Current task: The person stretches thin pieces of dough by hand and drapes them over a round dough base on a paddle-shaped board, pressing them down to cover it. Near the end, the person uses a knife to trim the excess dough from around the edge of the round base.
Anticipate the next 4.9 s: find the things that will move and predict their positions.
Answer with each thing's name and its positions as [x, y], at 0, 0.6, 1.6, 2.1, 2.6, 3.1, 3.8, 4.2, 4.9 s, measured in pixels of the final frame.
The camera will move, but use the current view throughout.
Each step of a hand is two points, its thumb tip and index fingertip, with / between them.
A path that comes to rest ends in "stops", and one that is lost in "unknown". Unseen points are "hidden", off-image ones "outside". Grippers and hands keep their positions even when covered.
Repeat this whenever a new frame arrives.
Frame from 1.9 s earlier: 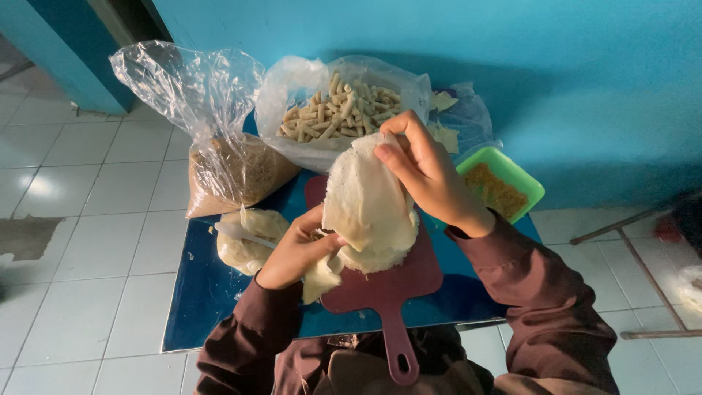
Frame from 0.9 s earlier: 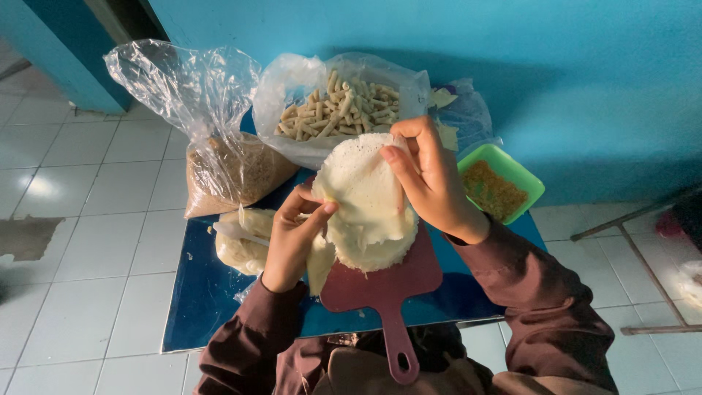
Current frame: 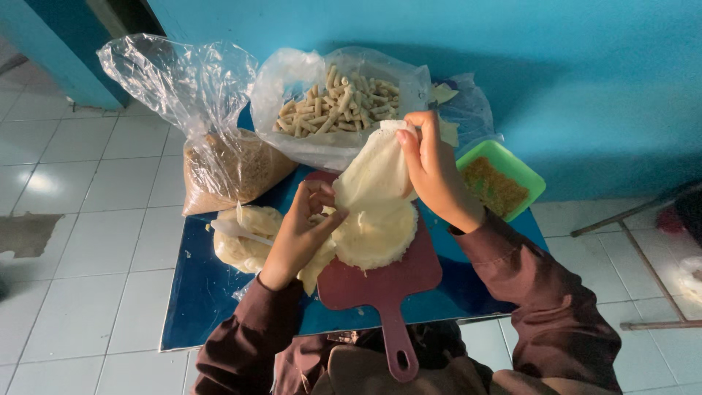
thin round dough wrapper: [374, 173] [361, 214] [369, 218] stops
thin round dough wrapper: hidden hidden hidden [328, 243] [380, 209] [368, 211] [357, 200] [370, 203] [359, 200]
thin round dough wrapper: [316, 264] [306, 271] [310, 264] [315, 243] [374, 211] [361, 213] [352, 203] [355, 208] [333, 204]
left hand: [345, 215]/[332, 193] [336, 220]/[343, 218] [336, 218]/[318, 218] [316, 196]/[328, 199] [328, 211]/[350, 203] [333, 210]/[351, 196] [349, 221]/[351, 183] [332, 211]/[341, 189] [306, 187]/[321, 173]
right hand: [401, 135]/[407, 123] [368, 163]/[368, 153] [395, 187]/[397, 161] [386, 235]/[375, 219] [386, 181]/[383, 168] [370, 219]/[374, 204] [367, 224]/[368, 209] [390, 173]/[391, 173] [387, 174]/[378, 167]

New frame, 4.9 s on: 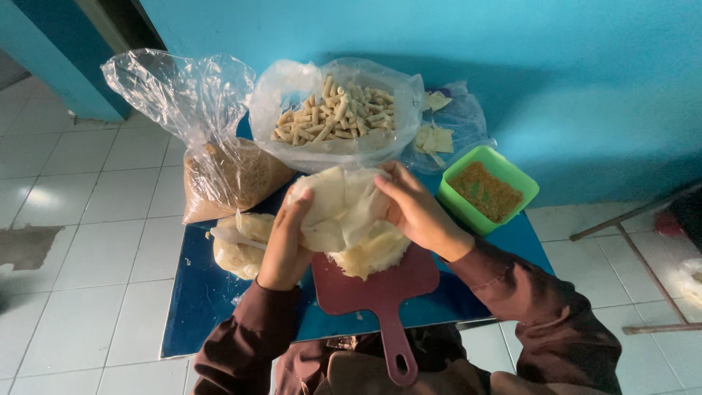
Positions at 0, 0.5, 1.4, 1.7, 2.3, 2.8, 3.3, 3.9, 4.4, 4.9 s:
thin round dough wrapper: [356, 206] [415, 174] [362, 217] [366, 198] [404, 167] [412, 159] [371, 169] [364, 225] [359, 224] hidden
thin round dough wrapper: [331, 211] [167, 212] [289, 213] [291, 216] hidden hidden [307, 265] [305, 265] [304, 266] [358, 244]
left hand: [304, 194]/[319, 180] [147, 221]/[157, 190] [272, 193]/[283, 181] [280, 192]/[278, 173] [377, 261]/[370, 248] [374, 257]/[376, 247] [327, 215]/[332, 213] [335, 225]/[318, 207] [330, 224]/[325, 208] [349, 236]/[348, 218]
right hand: [384, 180]/[375, 173] [443, 152]/[431, 147] [370, 234]/[358, 219] [385, 166]/[375, 171] [424, 157]/[413, 143] [441, 141]/[425, 132] [397, 190]/[381, 168] [382, 261]/[350, 242] [366, 262]/[350, 221] [381, 220]/[376, 216]

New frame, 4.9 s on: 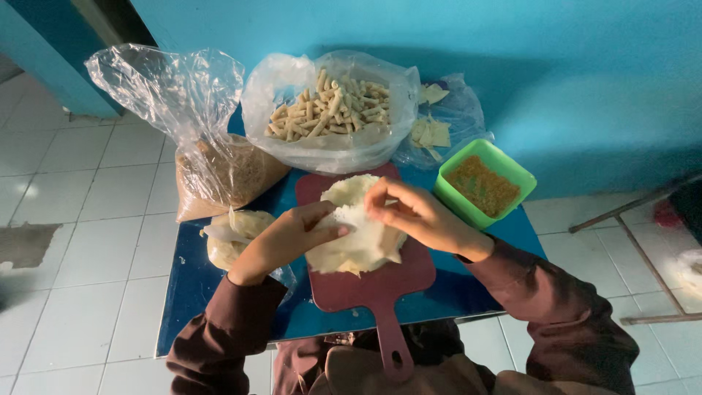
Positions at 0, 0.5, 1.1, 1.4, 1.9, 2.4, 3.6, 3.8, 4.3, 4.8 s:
stack of round dough wrappers: [358, 217] [358, 217] [358, 217] [358, 217] [362, 216] [359, 216] [358, 214] [358, 210] [360, 204] [362, 188]
thin round dough wrapper: [354, 240] [361, 216] [363, 221] [366, 219] hidden hidden hidden hidden hidden hidden
left hand: [345, 232]/[345, 214] [338, 191]/[335, 179] [336, 201]/[325, 185] [363, 224]/[367, 195] [356, 237]/[359, 211] [349, 253]/[351, 225] [354, 253]/[351, 220] [362, 256]/[351, 215] [359, 228]/[347, 194] [353, 202]/[348, 172]
right hand: [377, 216]/[372, 211] [373, 175]/[373, 168] [383, 190]/[379, 172] [384, 244]/[369, 229] [380, 248]/[374, 237] [378, 245]/[375, 224] [377, 244]/[355, 217] [376, 232]/[356, 200] [366, 219]/[352, 191] [372, 211]/[362, 169]

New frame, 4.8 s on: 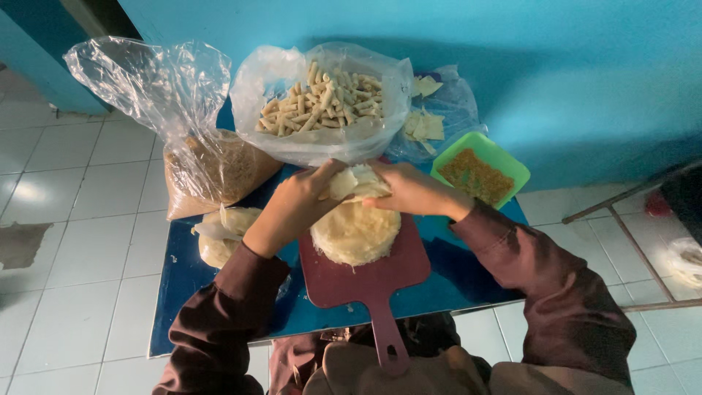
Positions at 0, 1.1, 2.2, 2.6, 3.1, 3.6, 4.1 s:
stack of round dough wrappers: [355, 183] [354, 170] [366, 183] [368, 184] [364, 187] [407, 131] [457, 80]
left hand: [347, 197]/[341, 166] [371, 185]/[361, 186] [313, 183]/[315, 176] [332, 190]/[324, 189] [320, 188]/[310, 181] [319, 194]/[304, 172] [350, 228]/[350, 204]
right hand: [367, 206]/[356, 163] [393, 172]/[376, 159] [407, 168]/[377, 167] [409, 168]/[380, 165] [412, 159]/[375, 160] [433, 126]/[418, 106] [439, 88]/[431, 59]

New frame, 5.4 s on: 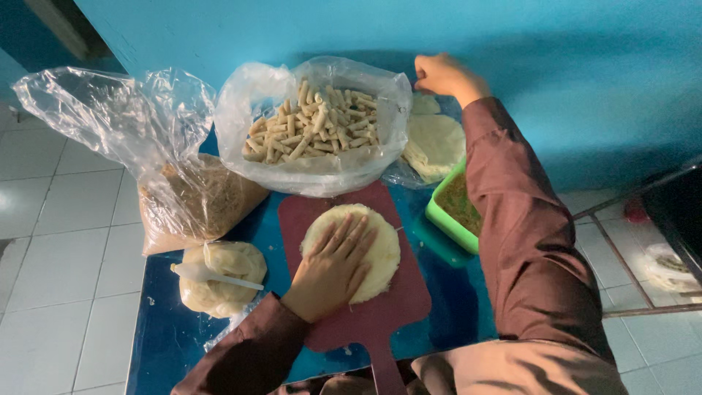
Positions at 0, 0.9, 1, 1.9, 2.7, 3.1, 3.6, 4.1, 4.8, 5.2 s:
knife with purple handle: hidden [328, 284] [324, 289] [323, 329] [366, 223] [369, 256] [365, 260] [364, 259] [362, 261] [362, 265]
left hand: [367, 267]/[374, 229] [345, 290]/[349, 272] [343, 288]/[348, 272] [348, 280]/[344, 269] [350, 281]/[351, 244] [300, 260]/[313, 234] [311, 269]/[322, 243] [309, 272]/[320, 245] [309, 274]/[320, 245] [309, 272]/[315, 249]
right hand: [405, 84]/[411, 76] [380, 290]/[372, 269] [381, 290]/[372, 269] [377, 286]/[378, 273] [408, 258]/[408, 232] [430, 296]/[393, 269] [426, 290]/[390, 270] [424, 289]/[391, 269] [421, 297]/[391, 276] [419, 298]/[389, 279]

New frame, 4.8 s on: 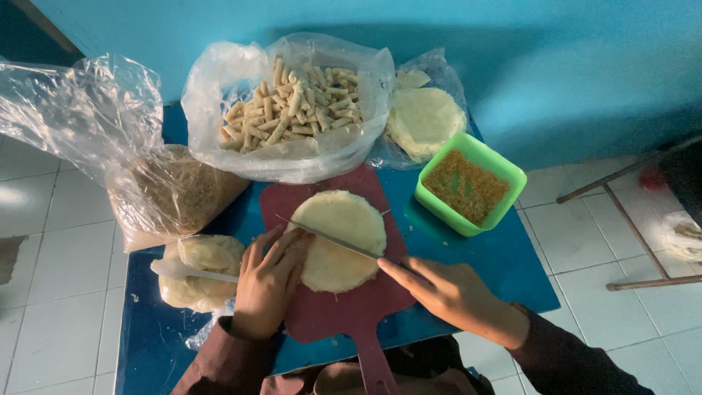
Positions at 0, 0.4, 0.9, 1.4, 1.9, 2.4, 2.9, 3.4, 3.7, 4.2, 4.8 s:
knife with purple handle: [353, 247] [354, 250] [362, 242] [364, 238] [365, 238] [356, 233] [360, 235] [350, 233] [364, 236] [353, 233] [365, 238]
left hand: [300, 262]/[309, 233] [300, 260]/[304, 237] [324, 261]/[313, 230] [352, 244]/[307, 222] [352, 244]/[310, 223] [354, 246]/[311, 221] [366, 246]/[309, 222] stops
right hand: [416, 281]/[382, 261] [415, 282]/[381, 264] [417, 272]/[383, 243] [428, 257]/[380, 236] [433, 260]/[384, 239] [420, 254]/[366, 229] [426, 254]/[370, 231] [409, 250]/[357, 230] [430, 260]/[377, 235] [411, 255]/[361, 234] [432, 264]/[376, 240]

